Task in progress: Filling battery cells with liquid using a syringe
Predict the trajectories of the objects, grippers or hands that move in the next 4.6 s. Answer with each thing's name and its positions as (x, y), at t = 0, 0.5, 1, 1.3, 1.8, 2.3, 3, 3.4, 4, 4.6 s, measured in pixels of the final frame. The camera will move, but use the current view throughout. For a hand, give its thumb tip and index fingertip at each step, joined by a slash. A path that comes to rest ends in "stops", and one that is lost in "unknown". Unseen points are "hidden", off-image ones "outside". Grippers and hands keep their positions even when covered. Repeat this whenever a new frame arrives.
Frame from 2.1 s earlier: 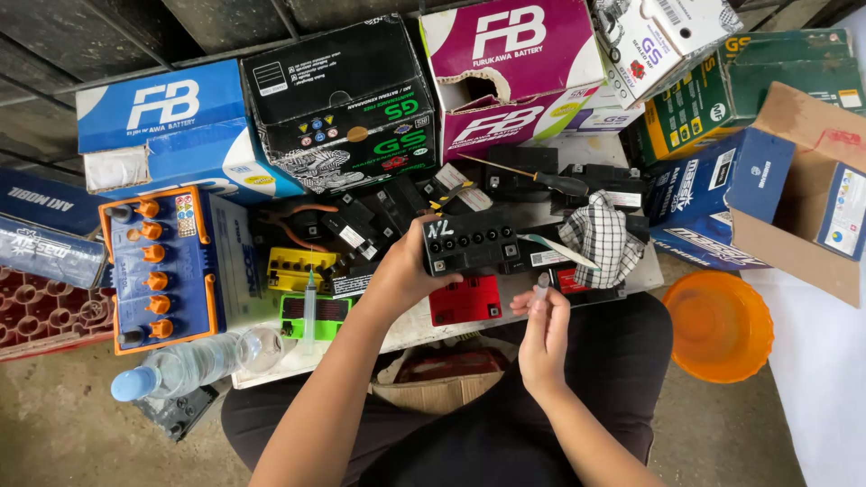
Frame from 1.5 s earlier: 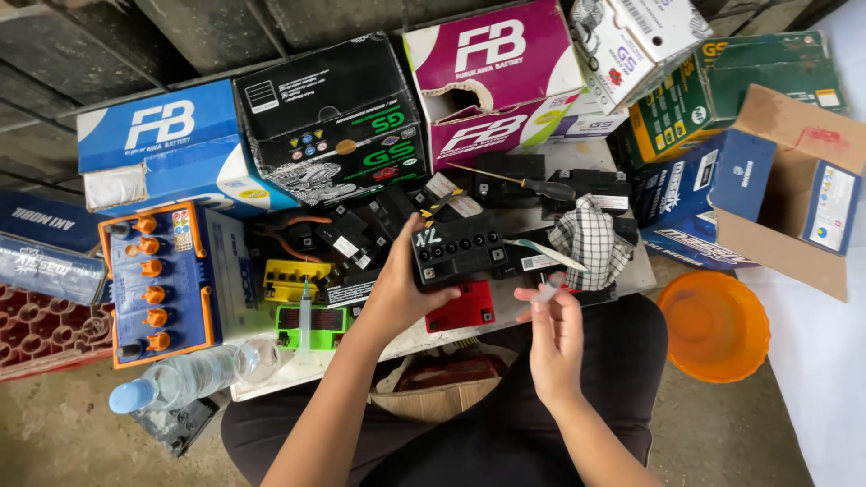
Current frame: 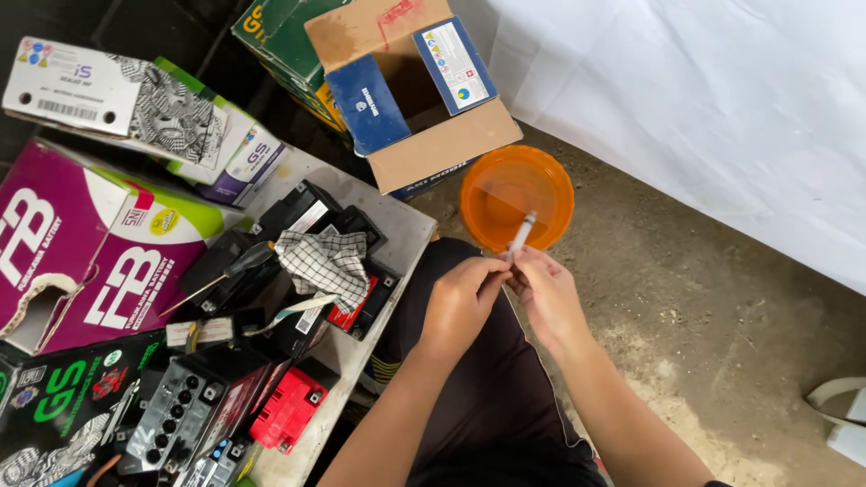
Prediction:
clear plastic syringe without needle: (520, 238) (510, 241) (503, 246) (498, 242) (495, 234) (499, 233) (496, 234) (487, 239) (493, 239) (536, 256)
left hand: (509, 272)/(510, 267) (500, 270)/(504, 260) (498, 273)/(498, 263) (496, 264)/(494, 254) (491, 253)/(489, 246) (494, 260)/(490, 254) (489, 259)/(488, 255) (481, 266)/(481, 261) (485, 273)/(485, 266) (492, 324)/(495, 297)
right hand: (513, 253)/(509, 244) (505, 270)/(502, 240) (504, 265)/(498, 247) (499, 262)/(496, 242) (493, 247)/(490, 234) (511, 240)/(505, 227) (507, 247)/(500, 224) (482, 259)/(486, 238) (498, 253)/(489, 256) (523, 257)/(531, 247)

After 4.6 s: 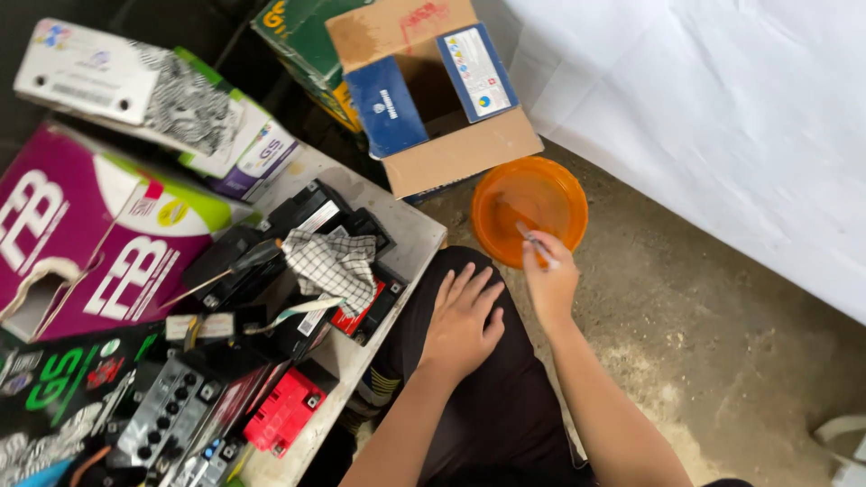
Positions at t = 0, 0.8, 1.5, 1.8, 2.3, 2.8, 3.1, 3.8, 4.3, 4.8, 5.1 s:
small black battery marked 7N: (183, 406) (183, 406) (183, 406) (235, 399) (242, 392) (231, 405) stops
clear plastic syringe without needle: (537, 245) (583, 228) (521, 228) (370, 271) (99, 418) (113, 415) (105, 434) (97, 478) outside outside (84, 486)
left hand: (497, 308)/(500, 281) outside (233, 450)/(143, 446) (242, 449)/(132, 452) (239, 449)/(111, 453) (219, 466)/(102, 456) (217, 470)/(98, 453) (211, 468)/(106, 447) stops
right hand: (525, 246)/(532, 236) (571, 232)/(577, 216) (540, 238)/(543, 211) (359, 277)/(356, 253) (110, 445)/(81, 434) (124, 435)/(100, 430) (117, 452)/(92, 450) outside (136, 482)/outside (143, 474)/outside (139, 478)/outside

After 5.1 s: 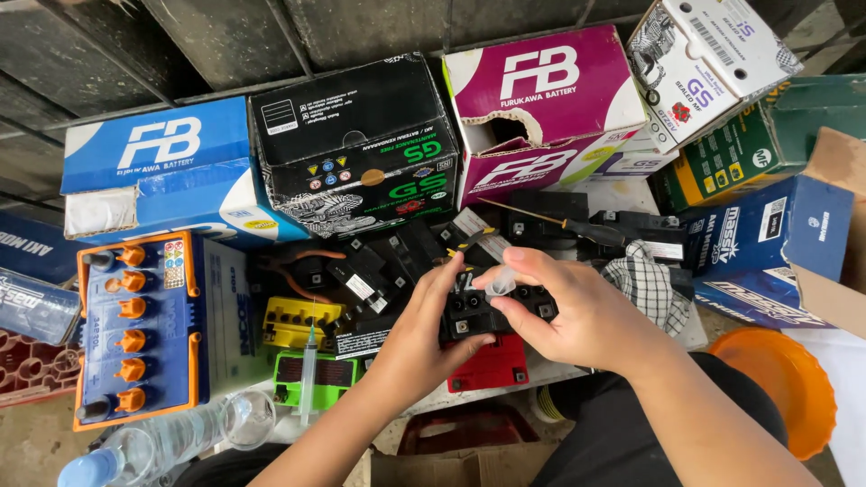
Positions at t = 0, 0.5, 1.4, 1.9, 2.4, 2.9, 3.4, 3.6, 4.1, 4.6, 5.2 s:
left hand: (488, 344)/(460, 258) (488, 348)/(466, 264) (483, 349)/(455, 282) (481, 343)/(459, 275) (474, 350)/(469, 267) (481, 351)/(474, 262) (481, 350)/(474, 263) (483, 347)/(470, 265) stops
right hand: (500, 311)/(502, 246) (505, 308)/(528, 249) (503, 311)/(502, 251) (500, 301)/(494, 239) (503, 306)/(495, 243) (500, 304)/(496, 239) (505, 309)/(492, 248) (502, 311)/(504, 252) (502, 310)/(510, 246) stops

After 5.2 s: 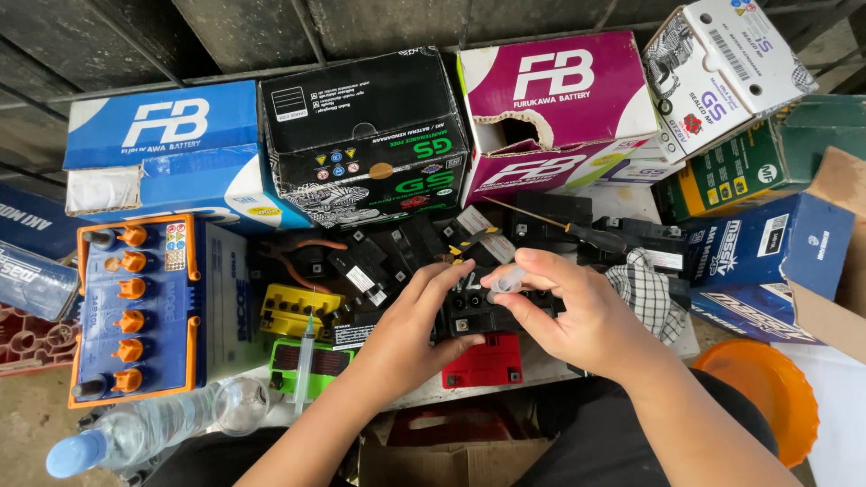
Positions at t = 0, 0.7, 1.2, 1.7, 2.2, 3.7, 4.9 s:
right hand: (507, 306)/(522, 246) (503, 307)/(502, 255) (497, 303)/(500, 261) (495, 302)/(497, 265) (498, 301)/(495, 269) (498, 297)/(484, 268) (496, 297)/(485, 278)

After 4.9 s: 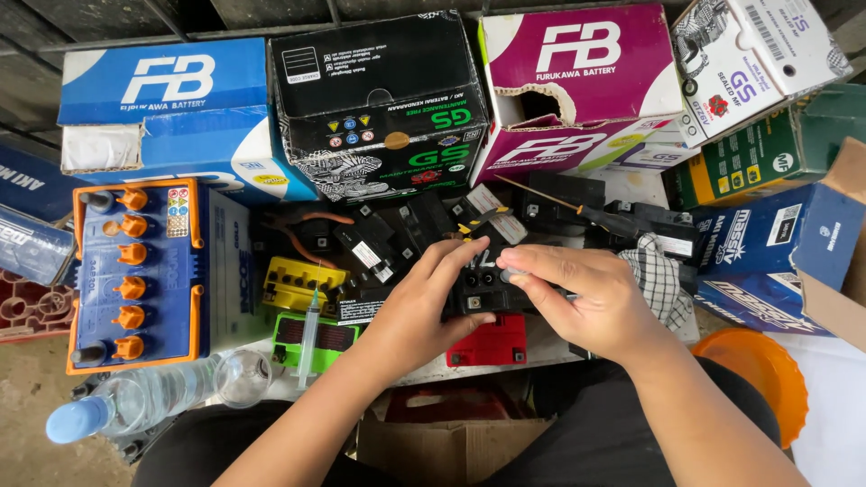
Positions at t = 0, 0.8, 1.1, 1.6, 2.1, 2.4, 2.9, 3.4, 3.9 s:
small black battery marked 7N: (492, 285) (491, 288) (494, 287) (504, 283) (506, 283) (509, 282) (517, 290) stops
clear plastic syringe without needle: (514, 269) (511, 273) (521, 268) (544, 259) (537, 262) (555, 252) (572, 215) stops
left hand: (486, 322)/(485, 236) (483, 323)/(484, 239) (483, 324)/(485, 238) (486, 324)/(486, 237) (487, 324)/(488, 237) (489, 324)/(488, 239) (474, 331)/(480, 256) stops
right hand: (517, 276)/(508, 256) (515, 275)/(504, 259) (516, 278)/(506, 243) (538, 268)/(537, 231) (533, 268)/(529, 228) (552, 257)/(550, 215) (576, 207)/(574, 174) stops

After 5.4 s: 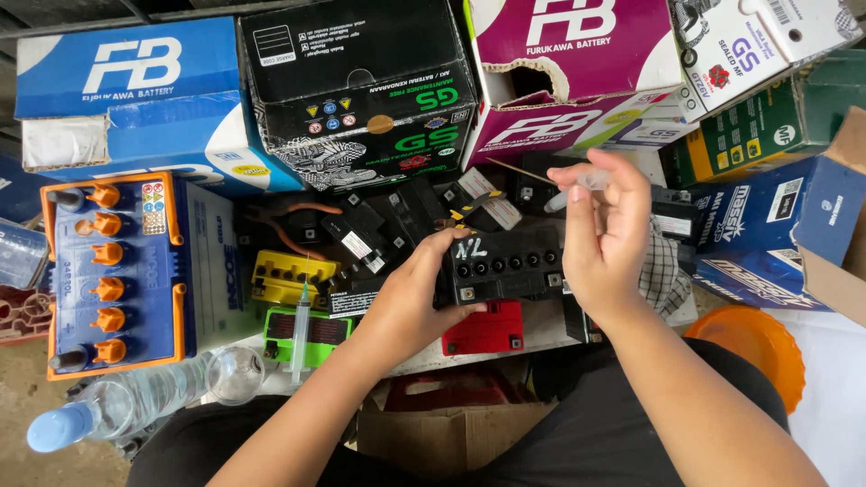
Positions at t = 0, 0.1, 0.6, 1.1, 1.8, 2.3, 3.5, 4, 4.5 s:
small black battery marked 7N: (506, 265) (506, 264) (498, 268) (490, 268) (491, 267) (487, 270) (511, 277) stops
clear plastic syringe without needle: (575, 191) (574, 190) (535, 238) (516, 247) (525, 244) (507, 259) (512, 253) (516, 251) (521, 251)
left hand: (474, 314)/(462, 231) (473, 314)/(461, 231) (474, 312)/(461, 229) (475, 314)/(460, 230) (475, 314)/(460, 229) (475, 312)/(460, 228) (507, 267)/(506, 244) stops
right hand: (577, 188)/(591, 152) (581, 190)/(598, 154) (543, 239)/(548, 199) (511, 253)/(510, 218) (524, 245)/(523, 208) (503, 265)/(492, 243) (511, 267)/(504, 242) (511, 260)/(515, 240) (515, 256)/(522, 236)

